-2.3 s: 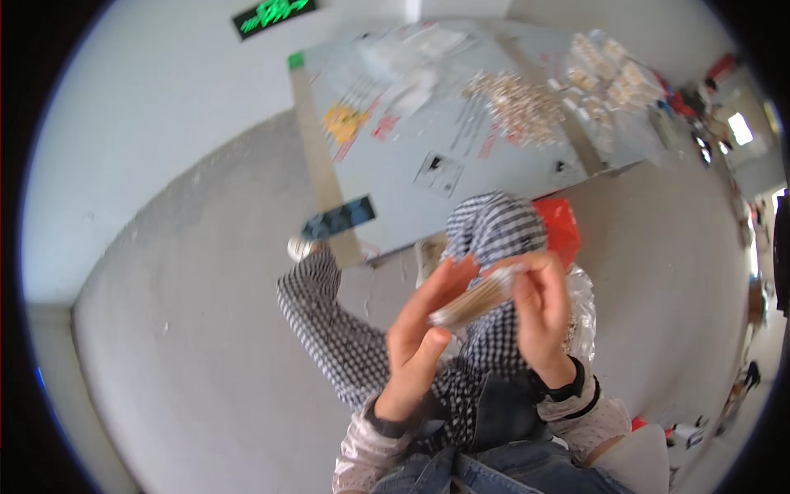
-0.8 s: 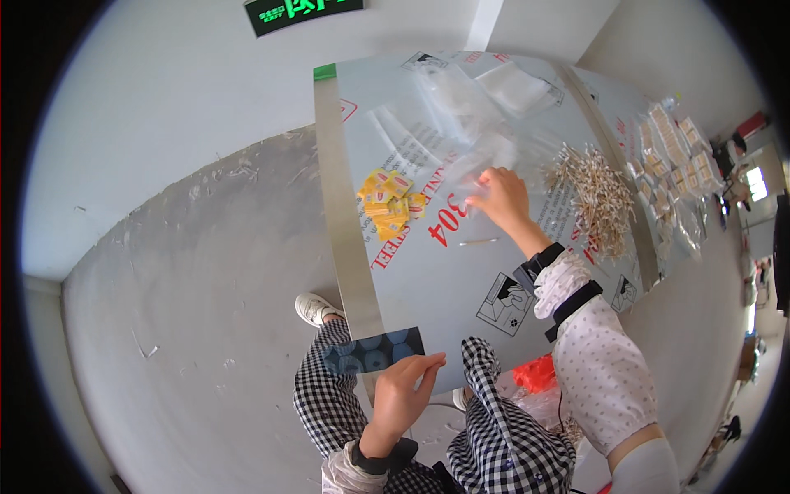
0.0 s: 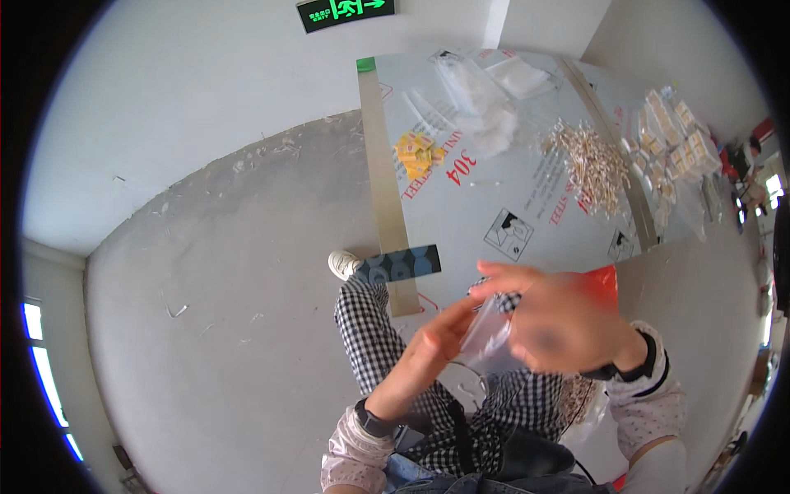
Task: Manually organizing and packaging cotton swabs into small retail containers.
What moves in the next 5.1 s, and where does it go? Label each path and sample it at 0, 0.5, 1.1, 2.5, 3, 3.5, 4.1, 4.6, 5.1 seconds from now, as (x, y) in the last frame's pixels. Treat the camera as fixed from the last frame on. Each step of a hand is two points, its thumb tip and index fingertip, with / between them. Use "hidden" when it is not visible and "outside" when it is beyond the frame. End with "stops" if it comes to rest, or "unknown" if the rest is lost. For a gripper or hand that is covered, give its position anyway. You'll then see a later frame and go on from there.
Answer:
small clear plastic bag: (486, 333) (477, 412) (463, 406) (454, 405) (466, 397) (450, 412) (355, 278) (360, 268) (382, 263)
left hand: (462, 333)/(476, 295) (457, 415)/(468, 410) (455, 397)/(458, 393) (462, 399)/(456, 397) (478, 405)/(468, 409) (461, 407)/(453, 368) (357, 292)/(346, 283) (359, 275)/(355, 259) (378, 272)/(389, 228)
right hand: (518, 343)/(523, 333) (498, 395)/(503, 394) (463, 413)/(460, 390) (468, 399)/(463, 392) (485, 377)/(486, 376) (460, 408)/(450, 396) (466, 392)/(466, 359) (469, 389)/(469, 357) (479, 386)/(480, 354)

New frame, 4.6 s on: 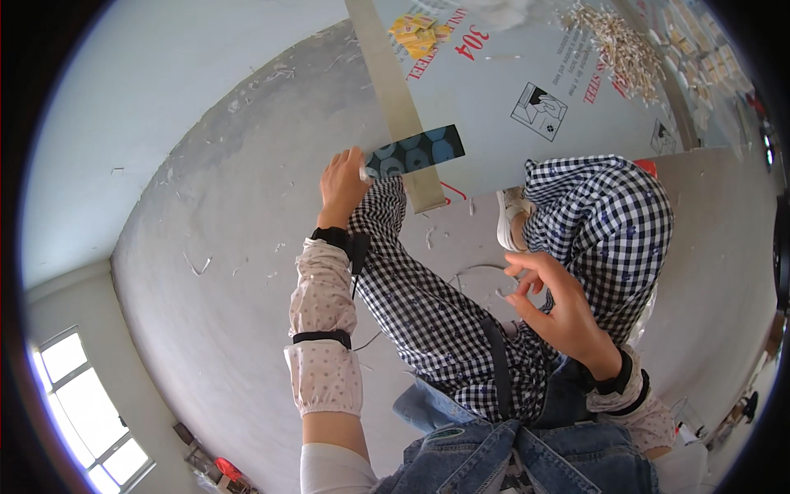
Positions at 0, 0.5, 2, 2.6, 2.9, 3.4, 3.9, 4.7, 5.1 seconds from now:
small clear plastic bag: (368, 169) (391, 158) (394, 159) (389, 157) (378, 157) stops
handful of wooden cotton swabs: hidden hidden hidden hidden hidden hidden (578, 28) (514, 86) (497, 95)
left hand: (369, 178)/(361, 161) (389, 171)/(394, 118) (398, 174)/(396, 135) (398, 182)/(398, 139) (461, 140)/(469, 103) (483, 122)/(482, 114) (487, 131)/(486, 123) (482, 125)/(479, 117) (466, 123)/(464, 107)
right hand: (512, 299)/(510, 258) (523, 295)/(522, 253) (539, 297)/(539, 259) (597, 135)/(593, 112) (513, 74)/(502, 65) (564, 44)/(548, 14) (587, 29)/(581, 14) (501, 102)/(494, 85) (534, 67)/(520, 50)

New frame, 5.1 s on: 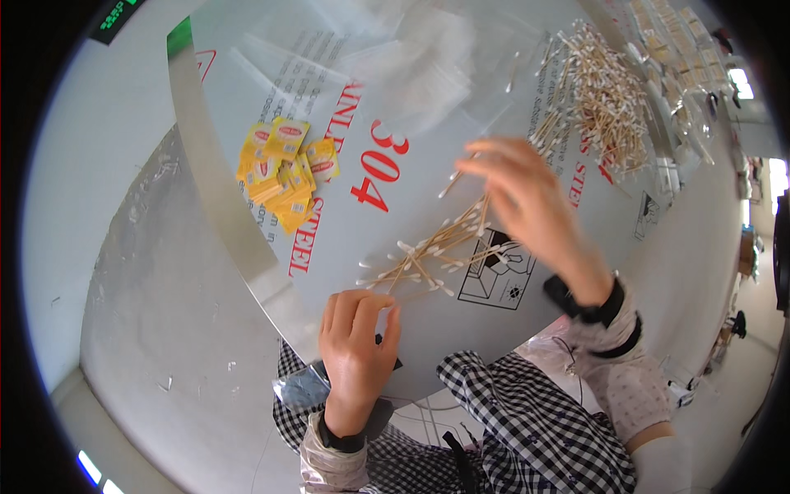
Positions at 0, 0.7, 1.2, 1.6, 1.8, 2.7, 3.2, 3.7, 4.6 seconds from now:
handful of wooden cotton swabs: (434, 251) (443, 250) (444, 276) (442, 274) (443, 273) (414, 278) (414, 278) (412, 294) (429, 282)
left hand: (396, 313)/(390, 300) (425, 312)/(415, 269) (457, 320)/(418, 272) (467, 310)/(415, 262) (462, 311)/(412, 264) (422, 306)/(414, 289) (353, 304)/(348, 293) (392, 317)/(386, 313) (399, 306)/(405, 285)
right hand: (493, 190)/(470, 169) (483, 239)/(477, 234) (475, 276)/(465, 273) (460, 239)/(451, 239) (460, 233)/(454, 233) (438, 300)/(441, 282) (471, 268)/(458, 255) (461, 295)/(447, 282) (466, 295)/(460, 288)

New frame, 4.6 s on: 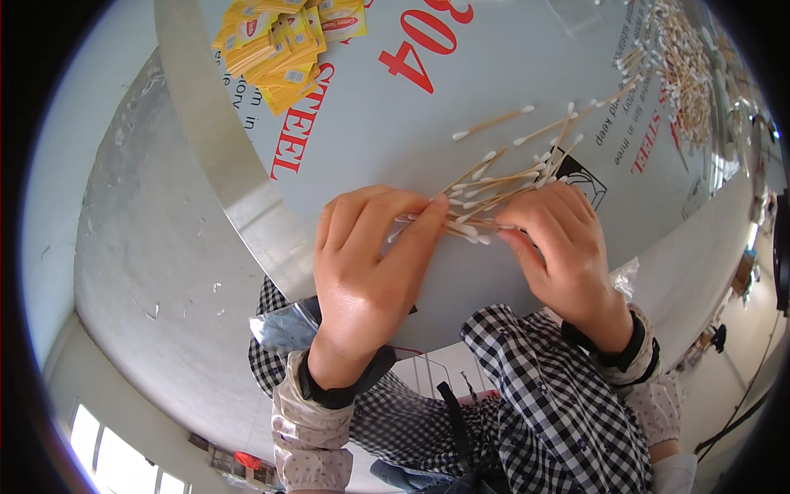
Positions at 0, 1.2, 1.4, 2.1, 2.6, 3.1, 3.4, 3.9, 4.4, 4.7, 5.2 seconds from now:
handful of wooden cotton swabs: (475, 204) (488, 203) (481, 208) (461, 218) (470, 227) (470, 235) (505, 208) (478, 206) (473, 214) (494, 209) (475, 221)
single cotton swab: hidden hidden hidden hidden hidden hidden hidden hidden (535, 185) (641, 222) hidden
left hand: (423, 231)/(438, 204) (488, 273)/(450, 207) (521, 257)/(451, 189) (500, 270)/(439, 220) (542, 260)/(494, 200) (541, 261)/(498, 207) (525, 230)/(464, 166) (525, 268)/(455, 207) (465, 237)/(403, 182) (502, 245)/(449, 168) (524, 256)/(450, 193)
right hand: (512, 230)/(512, 219) (546, 233)/(564, 197) (544, 217)/(554, 145) (585, 94)/(592, 89) (511, 147)/(496, 135) (484, 172)/(475, 152) (665, 211)/(664, 204) (647, 254)/(651, 232) (548, 196)/(551, 180) (651, 236)/(653, 228) (636, 231)/(643, 206)

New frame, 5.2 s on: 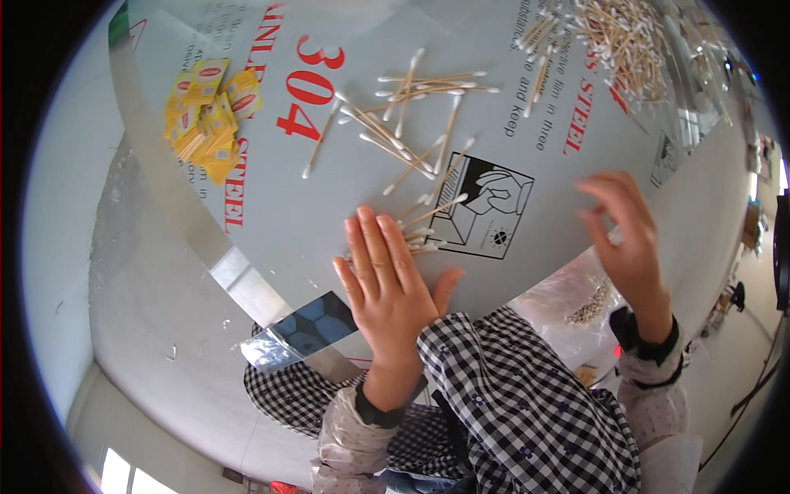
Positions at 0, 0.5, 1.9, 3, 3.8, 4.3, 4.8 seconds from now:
handful of wooden cotton swabs: (405, 237) (414, 262) (420, 217) (395, 230) (373, 216) (373, 216) (371, 209)
left hand: (467, 261)/(379, 215) (473, 280)/(395, 246) (491, 241)/(407, 193) (474, 226)/(373, 181) (407, 268)/(285, 238) (352, 304)/(289, 241) (352, 239)/(335, 235)
right hand: (590, 213)/(588, 186) (440, 178)/(411, 151) (498, 166)/(483, 153) (406, 174)/(396, 164) (475, 183)/(471, 178) (435, 162)/(422, 153) (433, 161)/(420, 156)

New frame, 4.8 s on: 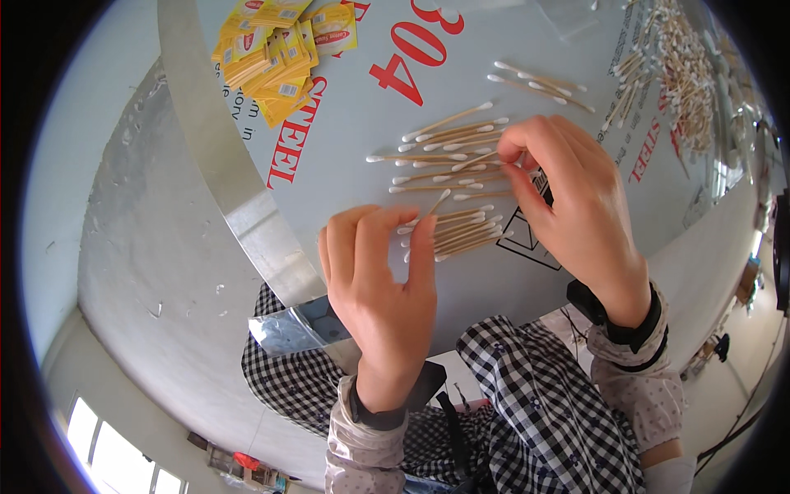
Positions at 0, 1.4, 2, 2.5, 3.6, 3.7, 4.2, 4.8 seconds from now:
handful of wooden cotton swabs: (451, 195) (463, 185) (463, 185) (463, 185) (463, 185) (463, 185) (463, 185) (467, 177)
single cotton swab: hidden (542, 307) (625, 305) hidden hidden hidden hidden hidden
single cotton swab: hidden (423, 197) (423, 197) (423, 197) (423, 197) (423, 197) (417, 152) hidden
left hand: (416, 224)/(404, 216) (510, 321)/(511, 307) (495, 303)/(474, 301) (458, 283)/(425, 283) (430, 226)/(403, 223) (426, 216)/(400, 212) (408, 188)/(392, 188) (507, 207)/(459, 125)
right hand: (522, 161)/(522, 153) (537, 317)/(535, 302) (625, 307)/(625, 301) (628, 286)/(629, 281) (567, 197)/(574, 173) (564, 197)/(570, 174) (535, 191)/(538, 184) (542, 199)/(544, 187)

